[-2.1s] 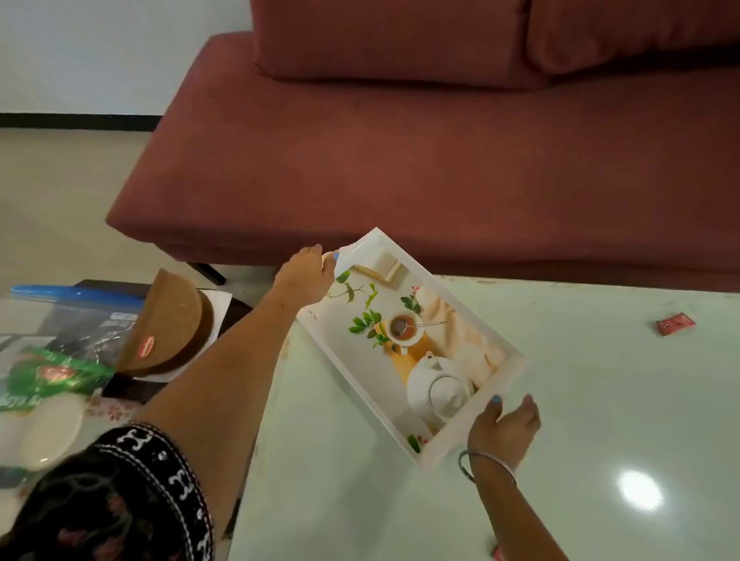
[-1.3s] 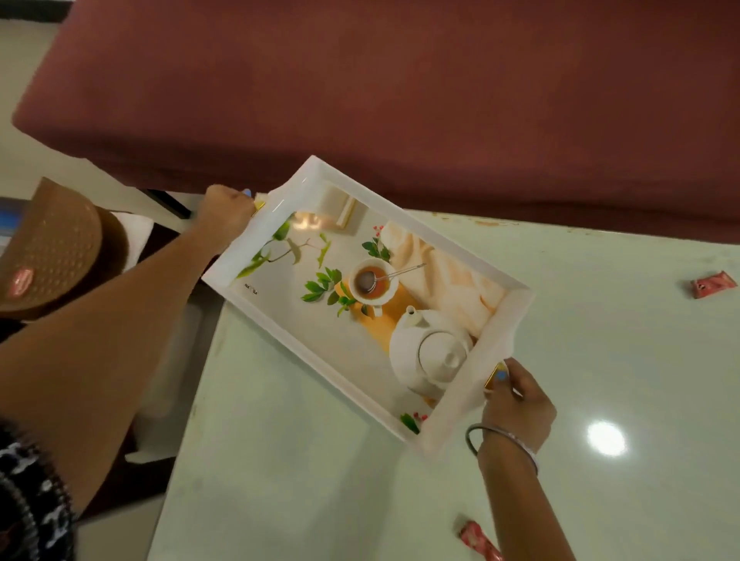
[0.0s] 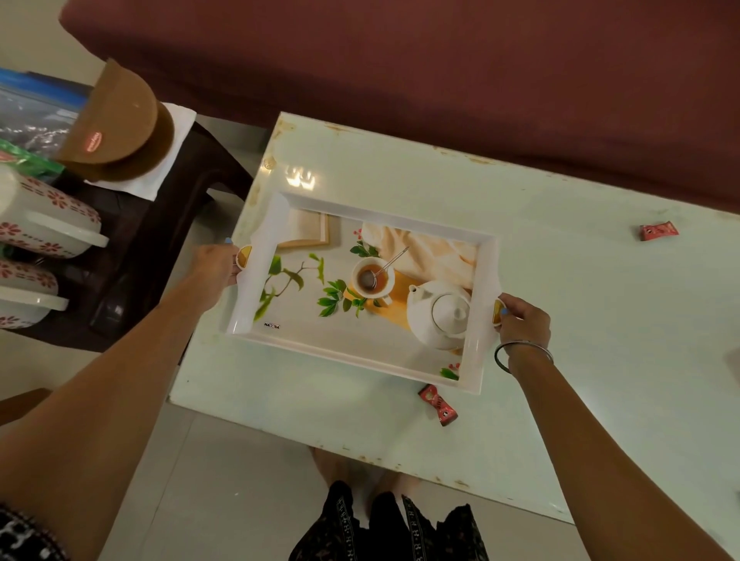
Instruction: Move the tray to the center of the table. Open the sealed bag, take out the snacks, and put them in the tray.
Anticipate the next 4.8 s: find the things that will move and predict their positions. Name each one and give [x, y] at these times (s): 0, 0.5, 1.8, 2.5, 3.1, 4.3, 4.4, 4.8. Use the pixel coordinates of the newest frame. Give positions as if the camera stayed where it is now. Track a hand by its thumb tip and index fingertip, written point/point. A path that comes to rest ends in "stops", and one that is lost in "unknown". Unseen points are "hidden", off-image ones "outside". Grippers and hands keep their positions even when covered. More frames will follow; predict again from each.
clear zip bag with blue seal: [35, 121] [35, 121] outside outside outside [354, 171] [350, 169] [337, 173]
green snack packet: [25, 162] [25, 162] [9, 204] outside outside hidden hidden [266, 302]
left hand: [236, 242]/[238, 251] [166, 233]/[175, 254] outside outside outside [386, 103]/[359, 130] [390, 111]/[352, 137] [361, 88]/[363, 112]
right hand: [504, 313]/[500, 296] [499, 200]/[503, 181] [17, 104]/[58, 83] outside outside [343, 70]/[350, 107] [349, 83]/[346, 104] [377, 80]/[351, 110]

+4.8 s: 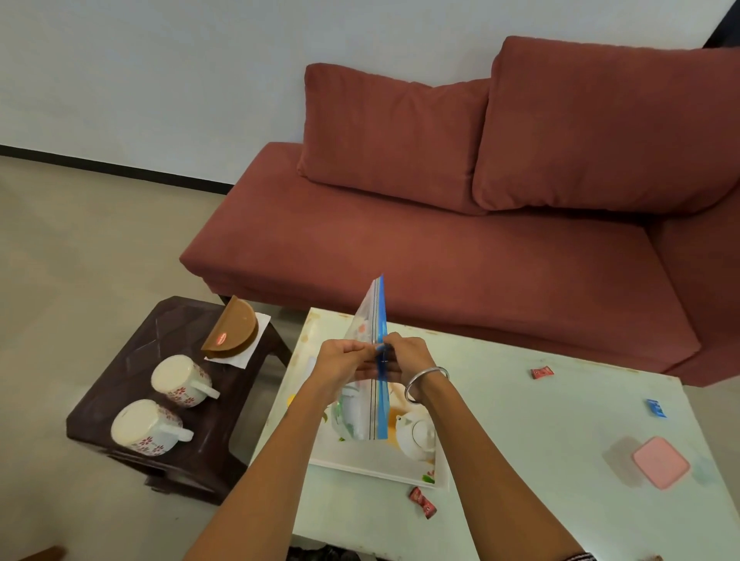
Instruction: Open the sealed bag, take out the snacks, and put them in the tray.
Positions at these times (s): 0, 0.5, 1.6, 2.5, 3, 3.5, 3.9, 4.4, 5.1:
clear zip bag with blue seal: [365, 364] [366, 374] [370, 382] [375, 381] [386, 404] [386, 437] [386, 422] [366, 388] [373, 411]
green snack packet: [341, 419] [345, 438] [358, 437] [357, 427] [350, 441] [333, 469] [335, 441] [338, 412] [349, 418]
black and orange snack packet: hidden hidden hidden [371, 394] [383, 406] [370, 447] [369, 433] [465, 349] [449, 444]
left hand: [378, 347]/[378, 351] [372, 344]/[373, 355] [369, 334]/[370, 349] [323, 360]/[322, 354] [355, 380]/[368, 356] [352, 393]/[369, 371] [344, 384]/[361, 365] [311, 366]/[321, 346] [319, 392]/[330, 374]
right hand: [382, 342]/[374, 350] [378, 352]/[373, 360] [381, 348]/[375, 349] [456, 368]/[455, 368] [413, 375]/[404, 365] [404, 463]/[397, 450] [374, 387]/[373, 387] [511, 326]/[494, 320] [485, 460]/[474, 453]

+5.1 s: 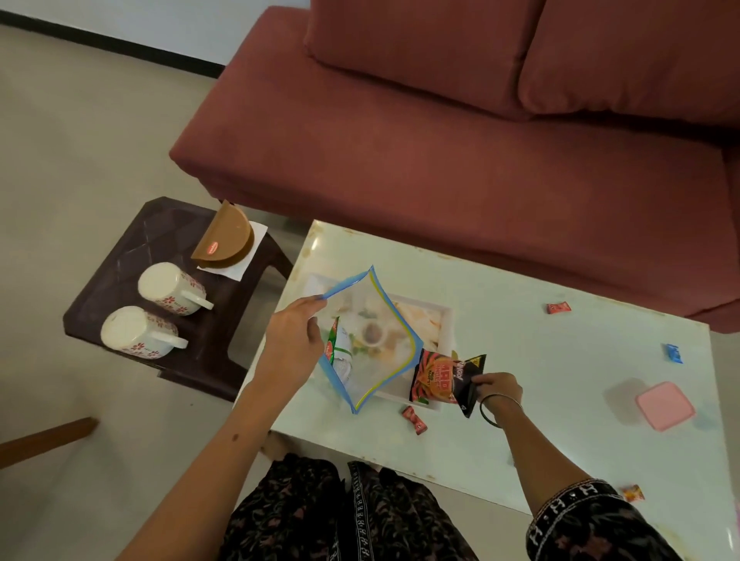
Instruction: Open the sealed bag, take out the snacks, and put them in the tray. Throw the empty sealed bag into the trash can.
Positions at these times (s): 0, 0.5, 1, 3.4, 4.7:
clear zip bag with blue seal: [368, 341] [378, 339] [408, 353] [379, 354] outside
green snack packet: [339, 349] [347, 339] [372, 331] [454, 336] [454, 336]
left hand: [309, 318]/[322, 298] [329, 315]/[339, 294] [360, 322]/[366, 294] [341, 305]/[347, 321] [329, 514]/[358, 498]
right hand: [482, 392]/[472, 383] [476, 293]/[470, 292] [368, 341]/[373, 340] [407, 301]/[388, 320] [404, 502]/[366, 502]

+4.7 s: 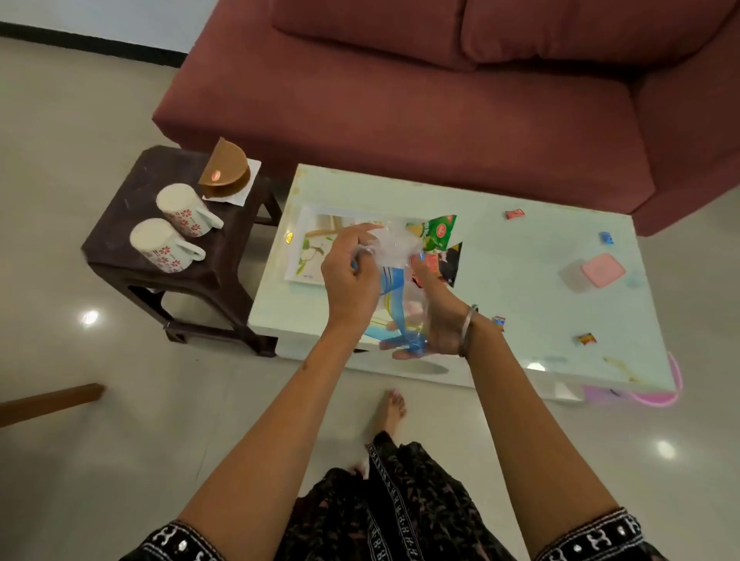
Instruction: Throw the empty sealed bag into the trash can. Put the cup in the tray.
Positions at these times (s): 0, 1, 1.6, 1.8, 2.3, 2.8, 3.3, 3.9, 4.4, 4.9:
clear zip bag with blue seal: [395, 289] [719, 324] outside outside [710, 347] [646, 361] [675, 362] [675, 362] [675, 362] hidden
left hand: [364, 255]/[382, 241] [720, 307]/[702, 283] outside outside [726, 301]/[723, 324] [692, 305]/[695, 319] [714, 264]/[704, 267] [620, 218]/[600, 213] [422, 251]/[390, 243] [287, 236]/[259, 240]
right hand: [413, 258]/[384, 294] [699, 328]/[720, 285] outside outside [717, 354]/[710, 347] [641, 367]/[638, 358] outside [711, 225]/[695, 224] [510, 223]/[500, 218] [346, 196]/[341, 192]

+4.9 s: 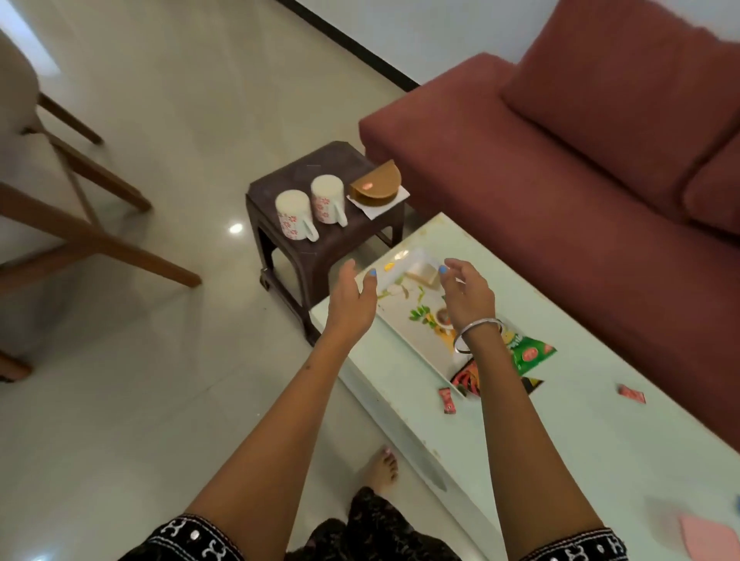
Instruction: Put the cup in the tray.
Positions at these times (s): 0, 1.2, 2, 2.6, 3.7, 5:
white mug with red flowers: [328, 199] [323, 185] [333, 188] [429, 252] [464, 308] hidden
white mug with red flowers: [295, 215] [295, 199] [313, 205] [405, 273] [450, 327] [440, 327]
left hand: [371, 269]/[351, 257] [307, 218]/[293, 184] [321, 220]/[312, 192] [415, 294]/[402, 261] [453, 345]/[446, 311] [387, 243]/[372, 224]
right hand: [444, 268]/[444, 261] [323, 200]/[324, 172] [330, 198]/[329, 173] [432, 268]/[424, 234] [464, 322]/[456, 296] [429, 228]/[439, 226]

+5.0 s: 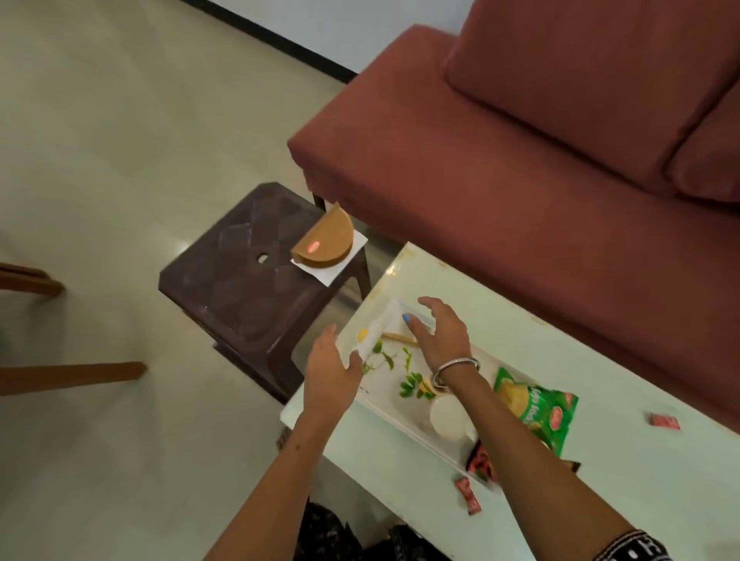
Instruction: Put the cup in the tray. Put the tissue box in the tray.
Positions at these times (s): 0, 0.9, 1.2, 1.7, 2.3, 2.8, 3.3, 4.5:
brown semicircular tissue holder: [325, 238] [324, 235] [319, 222] [330, 229] [392, 353] [394, 352] [392, 345] [392, 337]
left hand: [355, 349]/[329, 322] [287, 252]/[287, 234] [299, 241]/[296, 219] [310, 245]/[310, 238] [372, 355]/[377, 349] [382, 366]/[383, 360] [364, 334]/[369, 329] [321, 271]/[314, 261]
right hand: [406, 316]/[417, 303] [325, 249]/[332, 252] [318, 229]/[314, 228] [324, 220]/[335, 219] [391, 353]/[398, 346] [396, 372]/[404, 357] [397, 350]/[407, 342] [333, 272]/[343, 274]

